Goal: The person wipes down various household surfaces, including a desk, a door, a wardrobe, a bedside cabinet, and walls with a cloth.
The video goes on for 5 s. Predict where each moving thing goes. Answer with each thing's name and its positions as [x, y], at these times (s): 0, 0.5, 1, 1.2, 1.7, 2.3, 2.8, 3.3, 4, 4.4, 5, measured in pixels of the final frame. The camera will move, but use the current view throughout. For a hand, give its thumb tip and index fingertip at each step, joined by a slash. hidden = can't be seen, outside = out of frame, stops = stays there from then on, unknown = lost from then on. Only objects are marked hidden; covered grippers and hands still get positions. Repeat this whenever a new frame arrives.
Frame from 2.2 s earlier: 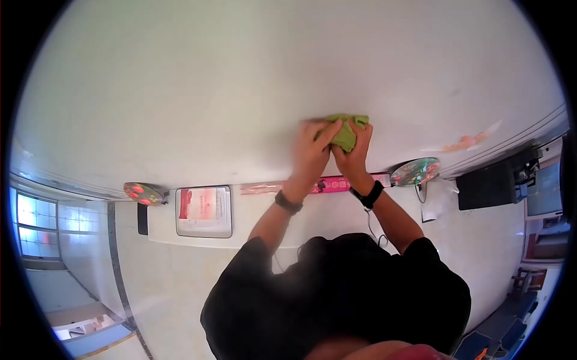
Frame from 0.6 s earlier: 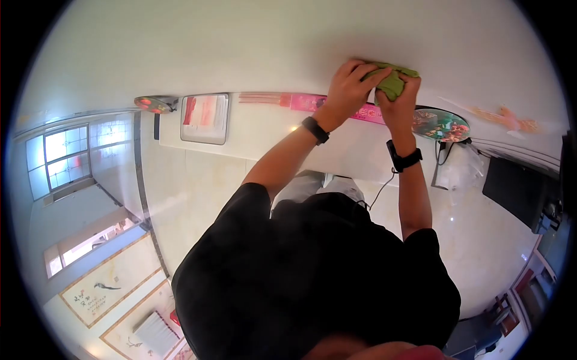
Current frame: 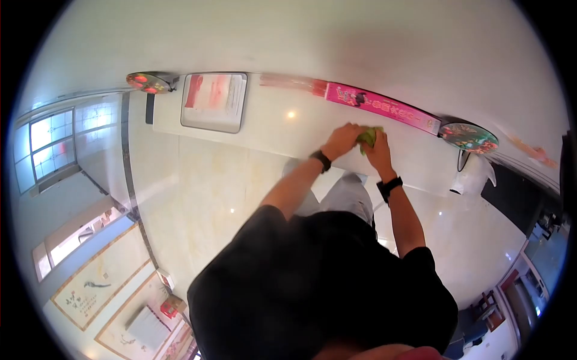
green cleaning cloth: [366, 138] [287, 146] [297, 121] [305, 136] [274, 120] [295, 134] [286, 135] [305, 172] [222, 26] outside [256, 31]
left hand: [356, 141]/[367, 128] [278, 154]/[281, 144] [284, 126]/[288, 117] [293, 138]/[298, 130] [259, 125]/[262, 118] [284, 135]/[289, 131] [273, 137]/[277, 132] [301, 169]/[304, 167] [223, 48]/[209, 25] [143, 12]/outside [236, 41]/[240, 23]
right hand: [364, 143]/[373, 131] [283, 155]/[283, 143] [291, 129]/[297, 116] [300, 145]/[308, 134] [268, 130]/[269, 116] [288, 139]/[295, 131] [278, 140]/[283, 130] [298, 175]/[307, 166] [218, 49]/[208, 20] [144, 18]/outside [249, 48]/[260, 20]

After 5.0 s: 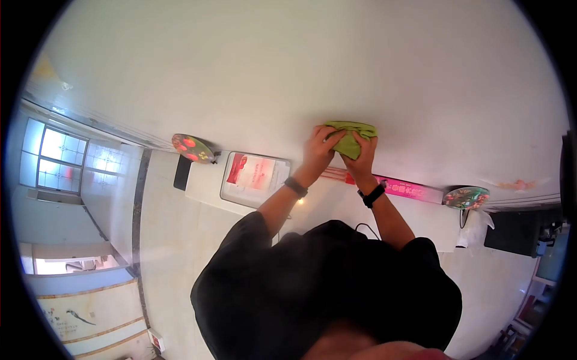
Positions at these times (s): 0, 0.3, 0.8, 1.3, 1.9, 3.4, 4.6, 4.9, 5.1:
green cleaning cloth: [349, 138] [334, 123] [429, 125] [380, 130] [216, 112] [205, 101] [289, 178] [288, 195] [282, 211]
left hand: [332, 141]/[343, 130] [316, 136]/[321, 119] [407, 127]/[426, 120] [360, 133]/[377, 124] [206, 120]/[203, 108] [195, 107]/[192, 98] [282, 181]/[287, 174] [280, 198]/[286, 191] [273, 215]/[280, 208]
right hand: [339, 148]/[353, 131] [326, 137]/[334, 117] [412, 130]/[442, 125] [366, 134]/[393, 130] [217, 122]/[216, 107] [211, 107]/[209, 94] [286, 183]/[293, 177] [285, 201]/[292, 194] [279, 219]/[285, 211]

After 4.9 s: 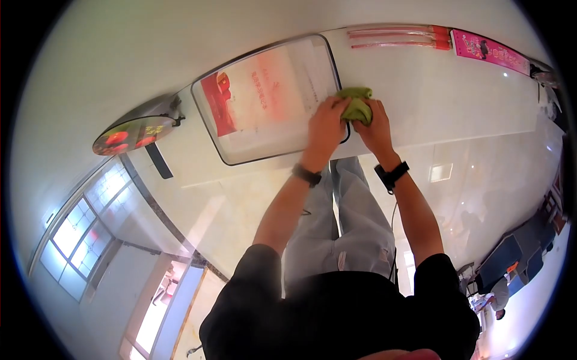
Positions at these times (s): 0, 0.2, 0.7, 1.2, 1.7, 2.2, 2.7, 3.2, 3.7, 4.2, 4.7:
green cleaning cloth: [356, 104] [357, 140] [332, 149] [307, 156] [218, 168] [187, 123] [193, 123] [205, 169] [199, 152] [177, 172] [185, 152]
left hand: [342, 118]/[348, 99] [343, 155]/[351, 137] [322, 161]/[324, 144] [300, 168]/[300, 153] [217, 176]/[210, 164] [192, 129]/[185, 122] [200, 130]/[196, 126] [206, 181]/[200, 178] [201, 160]/[195, 155] [179, 180]/[175, 178] [182, 154]/[180, 151]
right hand: [354, 118]/[361, 100] [357, 157]/[362, 137] [334, 162]/[335, 141] [312, 170]/[308, 149] [223, 178]/[216, 159] [189, 129]/[180, 114] [195, 127]/[188, 113] [205, 178]/[199, 168] [198, 160]/[197, 147] [178, 178]/[177, 168] [184, 154]/[184, 144]

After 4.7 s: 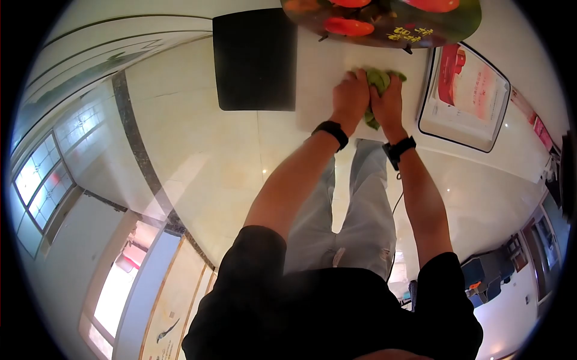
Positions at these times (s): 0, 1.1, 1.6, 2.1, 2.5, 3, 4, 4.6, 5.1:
green cleaning cloth: [378, 85] [384, 110] [311, 100] [380, 114] [315, 108] [227, 86] [233, 75] [273, 66] [237, 66]
left hand: [362, 84]/[356, 78] [372, 116]/[366, 97] [314, 112]/[296, 108] [365, 116]/[360, 110] [300, 115]/[295, 108] [225, 96]/[218, 93] [228, 83]/[220, 78] [262, 70]/[255, 61] [230, 73]/[221, 69]
right hand: [372, 86]/[386, 76] [378, 116]/[394, 105] [313, 110]/[324, 94] [372, 118]/[387, 105] [307, 112]/[320, 96] [224, 93]/[229, 79] [230, 82]/[239, 68] [269, 70]/[285, 58] [235, 73]/[242, 57]

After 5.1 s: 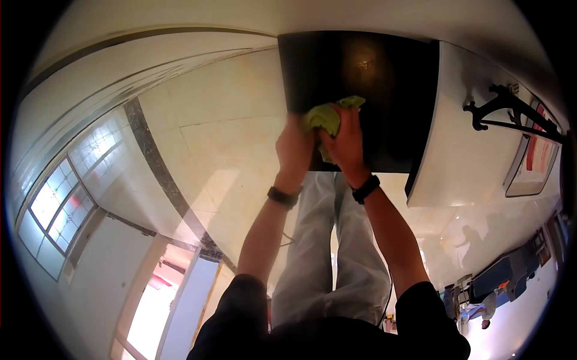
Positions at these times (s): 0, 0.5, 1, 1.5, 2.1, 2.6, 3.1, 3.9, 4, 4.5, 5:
green cleaning cloth: [325, 118] [376, 102] [324, 117] [352, 195] hidden hidden hidden hidden hidden hidden hidden
left hand: [315, 127]/[299, 120] [362, 106]/[351, 94] [317, 128]/[300, 124] [343, 202]/[333, 192] unknown
right hand: [324, 128]/[335, 106] [369, 103]/[390, 88] [322, 129]/[330, 105] [354, 200]/[363, 185] unknown

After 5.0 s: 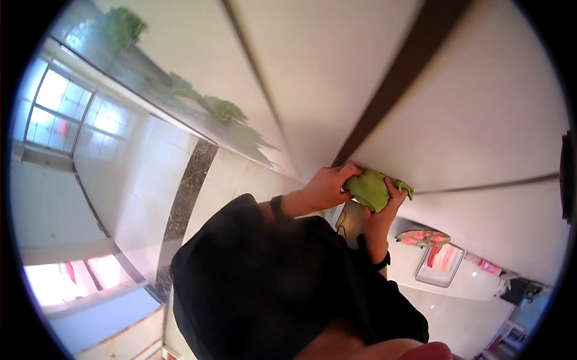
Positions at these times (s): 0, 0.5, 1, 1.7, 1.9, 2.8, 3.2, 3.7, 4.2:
green cleaning cloth: [371, 189] [252, 136] [170, 94] [209, 122] [192, 118] [235, 133] [204, 125] [183, 116] [131, 92]
left hand: [353, 194]/[358, 172] [248, 141]/[244, 121] [172, 95]/[157, 80] [201, 127]/[198, 107] [192, 120]/[187, 103] [218, 135]/[217, 113] [196, 128]/[191, 109] [176, 119]/[174, 104] [132, 96]/[127, 85]
right hand: [361, 196]/[388, 177] [246, 148]/[254, 120] [169, 111]/[176, 80] [209, 128]/[219, 110] [193, 124]/[194, 105] [238, 136]/[249, 125] [204, 133]/[214, 114] [186, 122]/[190, 106] [132, 100]/[129, 84]

